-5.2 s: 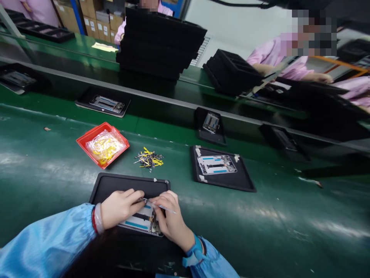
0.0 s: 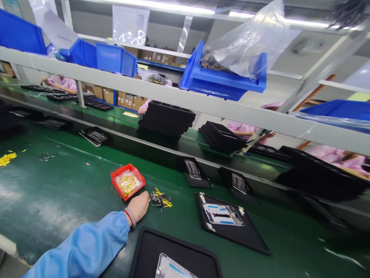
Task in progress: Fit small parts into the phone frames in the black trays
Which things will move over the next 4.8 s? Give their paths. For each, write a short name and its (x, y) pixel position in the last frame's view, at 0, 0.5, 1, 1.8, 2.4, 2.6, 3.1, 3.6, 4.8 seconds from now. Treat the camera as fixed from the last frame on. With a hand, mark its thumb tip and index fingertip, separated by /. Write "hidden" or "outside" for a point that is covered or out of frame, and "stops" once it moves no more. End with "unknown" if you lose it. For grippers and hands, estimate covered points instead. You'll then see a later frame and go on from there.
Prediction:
silver tweezers: hidden (185, 229) (157, 204) (160, 193) (135, 195) (138, 182) (132, 170) (132, 175) (168, 200)
small flex cable part with yellow tab: hidden (147, 194) (142, 187) (143, 187) (136, 181) hidden hidden hidden hidden
left hand: (147, 200)/(149, 203) (144, 194)/(147, 196) (138, 189)/(142, 190) (137, 189)/(142, 191) (133, 186)/(138, 187) (124, 179)/(129, 178) (121, 176)/(124, 178) (123, 180)/(127, 180) (141, 204)/(142, 207)

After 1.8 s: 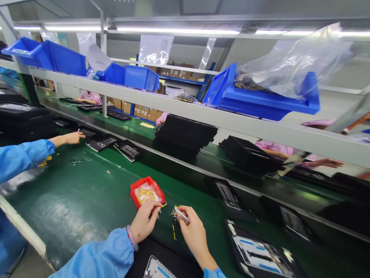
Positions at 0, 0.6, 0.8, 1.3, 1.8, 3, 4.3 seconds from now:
silver tweezers: (182, 215) (154, 213) (156, 197) (151, 184) (151, 190) (192, 225) outside
small flex cable part with yellow tab: (164, 205) (155, 196) hidden hidden hidden hidden outside
left hand: (158, 207)/(162, 210) (153, 202)/(158, 203) (143, 193)/(148, 192) (140, 189)/(143, 191) (142, 194)/(146, 194) (162, 224)/(163, 229) outside
right hand: (179, 214)/(174, 213) (158, 202)/(154, 203) (160, 194)/(155, 194) (149, 188)/(146, 186) (149, 194)/(149, 195) (180, 232)/(179, 230) outside

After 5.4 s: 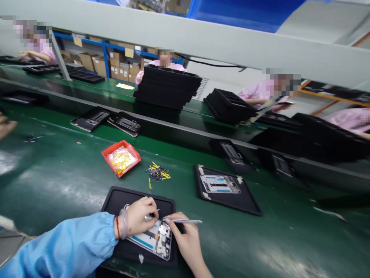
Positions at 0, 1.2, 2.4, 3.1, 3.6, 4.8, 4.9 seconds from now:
silver tweezers: (184, 221) (186, 219) (180, 222) (187, 217) (178, 219) (173, 221) (172, 220)
small flex cable part with yellow tab: (160, 219) (161, 218) (159, 219) (161, 217) (156, 216) stops
left hand: (153, 218)/(157, 222) (153, 219)/(157, 221) (155, 219)/(156, 224) (153, 220)/(155, 225) (148, 216)/(151, 219) stops
right hand: (166, 218)/(165, 223) (167, 219)/(168, 218) (166, 217)/(165, 223) (173, 213)/(174, 213) (164, 215)/(164, 218) (159, 215)/(156, 216) (159, 215)/(156, 215)

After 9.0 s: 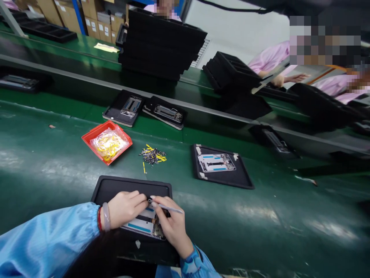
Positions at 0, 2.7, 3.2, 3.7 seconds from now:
silver tweezers: (166, 208) (208, 151) (189, 134) (177, 123)
black tray with phone frame: (135, 215) (145, 137) (105, 98) (96, 97)
black tray with phone frame: (166, 112) (166, 112) (166, 112) (188, 110)
left hand: (145, 204)/(145, 205) (45, 141)/(63, 138) (77, 139)/(84, 136) (84, 141)/(91, 139)
right hand: (155, 202)/(148, 200) (179, 147)/(175, 157) (106, 83)/(108, 86) (159, 105)/(164, 101)

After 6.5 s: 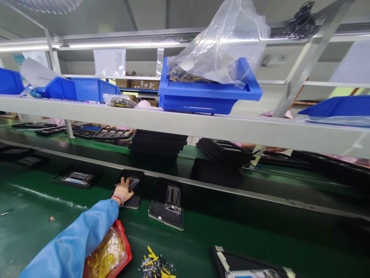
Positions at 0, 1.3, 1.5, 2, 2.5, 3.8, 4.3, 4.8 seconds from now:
silver tweezers: hidden hidden outside outside (149, 243) (121, 246) (120, 248) (112, 258)
black tray with phone frame: (129, 188) (125, 200) stops
red bin with bag of yellow parts: (108, 253) (108, 253) (108, 253) (108, 253) (108, 253) hidden hidden (98, 257)
left hand: (131, 189)/(129, 180) outside outside outside (127, 247)/(128, 251) unknown

